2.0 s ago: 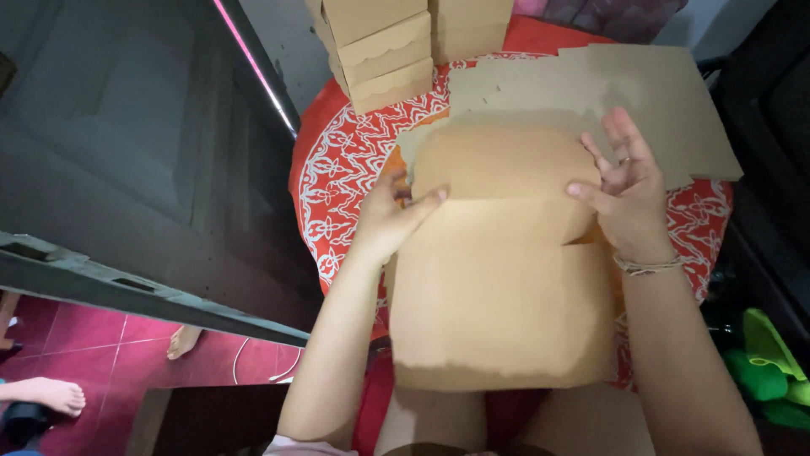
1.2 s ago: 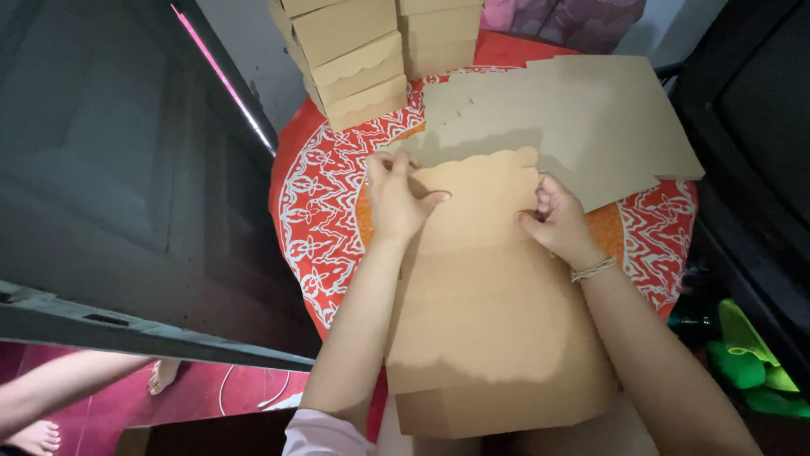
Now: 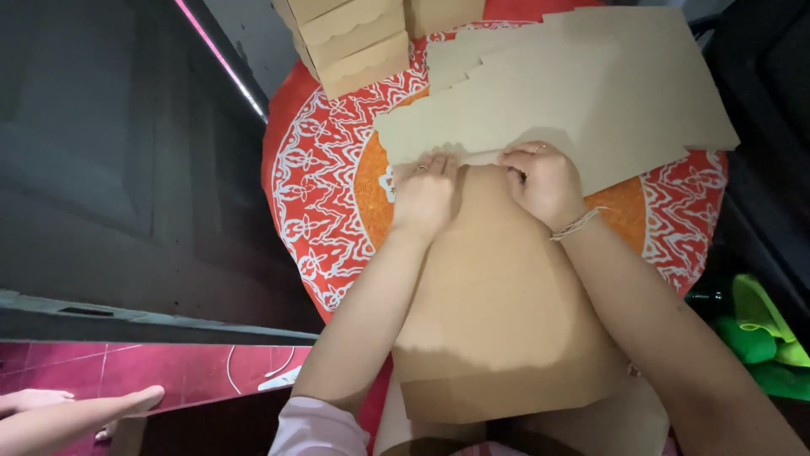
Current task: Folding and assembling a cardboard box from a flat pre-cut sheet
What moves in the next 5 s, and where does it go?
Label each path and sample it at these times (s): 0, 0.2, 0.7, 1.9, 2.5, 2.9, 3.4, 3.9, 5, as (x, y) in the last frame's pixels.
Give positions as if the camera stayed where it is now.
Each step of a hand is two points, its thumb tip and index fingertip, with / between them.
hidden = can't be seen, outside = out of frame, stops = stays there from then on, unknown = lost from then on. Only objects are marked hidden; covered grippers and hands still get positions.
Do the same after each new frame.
left hand: (447, 180)/(451, 161) (465, 201)/(457, 154) (475, 205)/(449, 159) (476, 203)/(458, 163) (437, 160)/(427, 160) (455, 158)/(436, 155) (479, 176)/(466, 156) (472, 181)/(475, 182) (450, 163)/(443, 176)
right hand: (510, 171)/(501, 166) (502, 175)/(492, 166) (479, 185)/(474, 161) (482, 192)/(471, 165) (506, 149)/(505, 147) (543, 130)/(547, 123) (521, 149)/(519, 142) (494, 174)/(494, 177) (514, 153)/(509, 155)

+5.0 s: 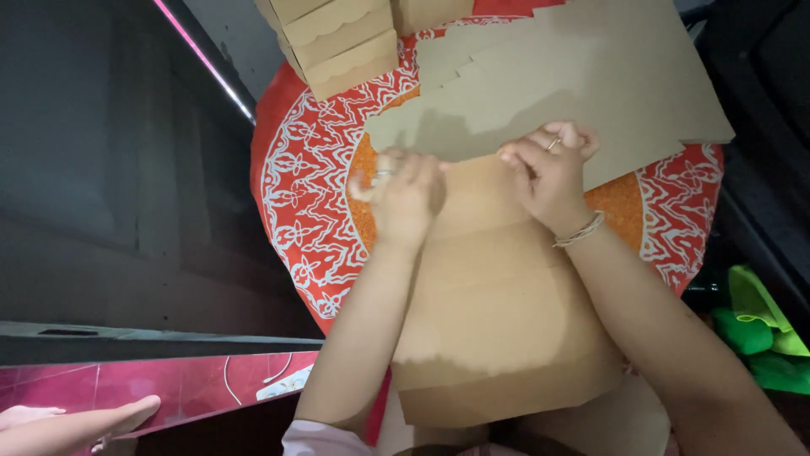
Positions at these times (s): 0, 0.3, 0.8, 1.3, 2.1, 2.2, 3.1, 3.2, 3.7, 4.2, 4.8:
brown pre-cut cardboard box sheet: (491, 279) (489, 277) (485, 274) (485, 275) (490, 278) (487, 276) (494, 265) (494, 269) (487, 269) (487, 257) (483, 264)
left hand: (443, 164)/(436, 178) (444, 162)/(435, 172) (421, 152)/(415, 164) (422, 152)/(414, 163) (434, 166)/(427, 178) (430, 159)/(424, 168) (412, 143)/(404, 143) (407, 146)/(401, 147) (404, 155)/(390, 142) (406, 166)/(401, 138) (407, 161)/(388, 150)
right hand: (508, 153)/(503, 155) (505, 152)/(512, 154) (514, 141)/(511, 148) (509, 140)/(507, 146) (508, 152)/(509, 156) (507, 151)/(509, 152) (522, 132)/(527, 127) (521, 132)/(526, 130) (508, 139)/(515, 124) (512, 140)/(526, 117) (513, 141)/(526, 125)

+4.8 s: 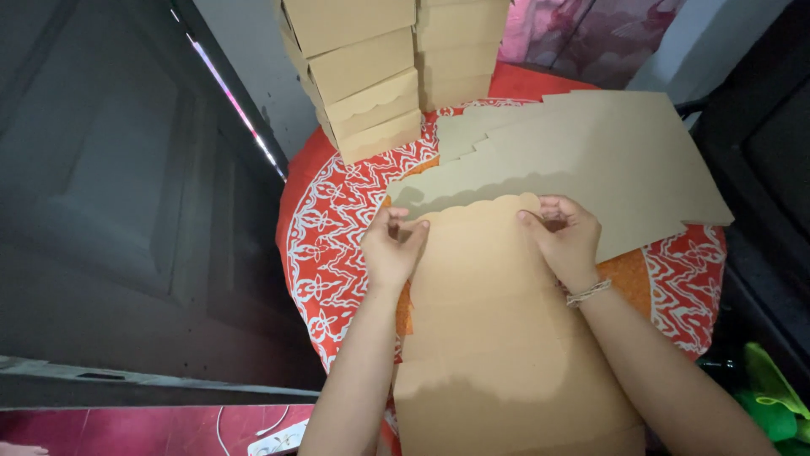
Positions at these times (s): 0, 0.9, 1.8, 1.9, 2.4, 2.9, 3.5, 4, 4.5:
brown pre-cut cardboard box sheet: (494, 329) (502, 344) (504, 327) (503, 331) (498, 367) (503, 366) (504, 370) (502, 374) (480, 346)
left hand: (424, 226)/(407, 215) (476, 243)/(475, 239) (427, 242)/(402, 216) (430, 252)/(421, 230) (404, 298)/(443, 255) (493, 333)/(490, 288) (480, 349)/(456, 299) (419, 454)/(395, 452) (400, 395)/(390, 404)
right hand: (523, 214)/(535, 201) (500, 238)/(497, 232) (531, 209)/(534, 209) (530, 210)/(531, 209) (573, 328)/(524, 301) (508, 364)/(504, 310) (514, 364)/(549, 289) (494, 410)/(485, 333) (479, 375)/(490, 303)

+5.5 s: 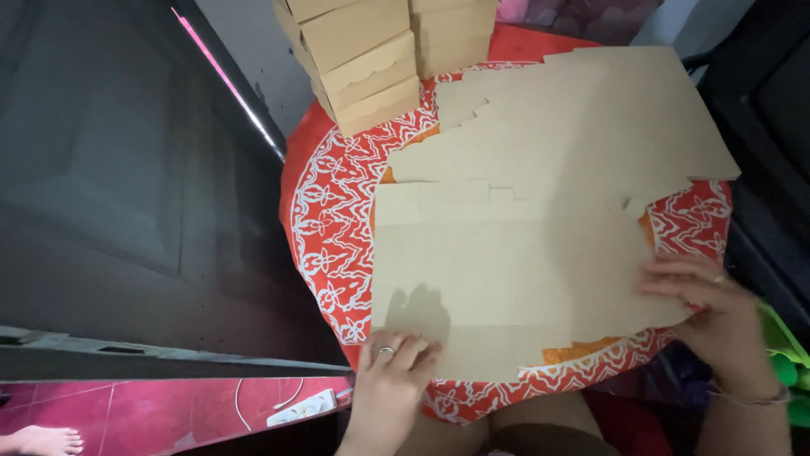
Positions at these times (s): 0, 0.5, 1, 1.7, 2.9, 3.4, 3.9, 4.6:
brown pre-cut cardboard box sheet: (519, 272) (518, 271) (524, 266) (546, 254) (538, 234) (534, 234) (533, 235) (530, 229)
left hand: (426, 360)/(435, 346) (435, 389)/(391, 314) (421, 353)/(425, 327) (463, 316)/(479, 299) (463, 308)/(470, 309) (462, 304)/(464, 307) (451, 311)/(461, 311) (442, 322)/(460, 313)
right hand: (647, 307)/(641, 288) (709, 280)/(695, 261) (651, 260)/(678, 215) (526, 363)/(514, 325) (484, 319)/(487, 341) (484, 314)/(482, 332) (485, 315)/(483, 333) (498, 315)/(474, 327)

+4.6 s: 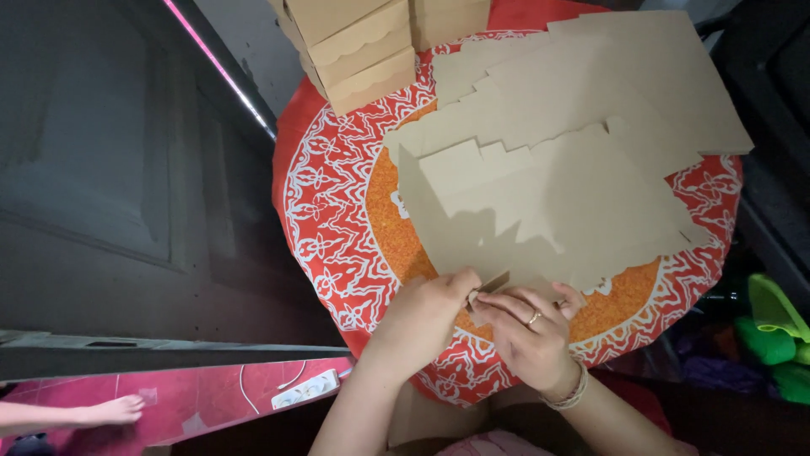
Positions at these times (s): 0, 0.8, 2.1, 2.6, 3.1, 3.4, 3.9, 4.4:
brown pre-cut cardboard box sheet: (534, 212) (532, 213) (535, 219) (536, 223) (541, 227) (493, 239) (495, 225) (511, 223)
left hand: (442, 309)/(461, 300) (460, 304)/(467, 302) (485, 335)/(481, 313) (462, 319)/(471, 321) (506, 339)/(489, 326) (394, 279)/(344, 245) (443, 326)/(451, 315) (463, 314)/(422, 274)
right hand: (500, 302)/(476, 314) (500, 298)/(473, 306) (487, 312)/(487, 309) (511, 304)/(504, 312) (515, 317)/(499, 325) (552, 312)/(528, 345) (608, 273)/(610, 234) (514, 311)/(522, 292)

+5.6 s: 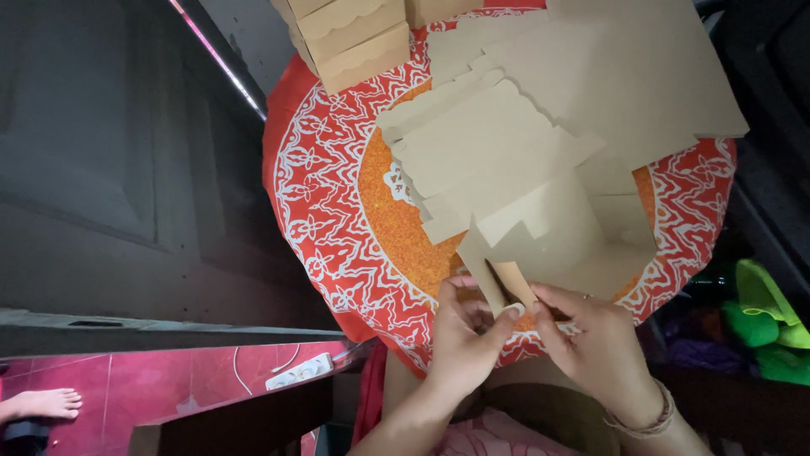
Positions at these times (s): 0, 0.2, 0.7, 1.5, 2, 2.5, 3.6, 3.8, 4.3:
brown pre-cut cardboard box sheet: (525, 196) (527, 197) (533, 193) (543, 198) (541, 199) (536, 197) (528, 203) (507, 208) (496, 212)
left hand: (516, 308)/(482, 285) (516, 308)/(481, 286) (518, 311)/(481, 290) (515, 311)/(476, 298) (514, 316)/(481, 298) (508, 317)/(491, 304) (487, 299)/(473, 281) (506, 311)/(501, 288) (490, 315)/(496, 328)
right hand: (541, 311)/(534, 288) (540, 311)/(532, 289) (538, 322)/(525, 297) (533, 322)/(517, 294) (527, 322)/(510, 294) (522, 325)/(516, 292) (526, 318)/(524, 315) (522, 318)/(522, 316) (540, 326)/(540, 324)

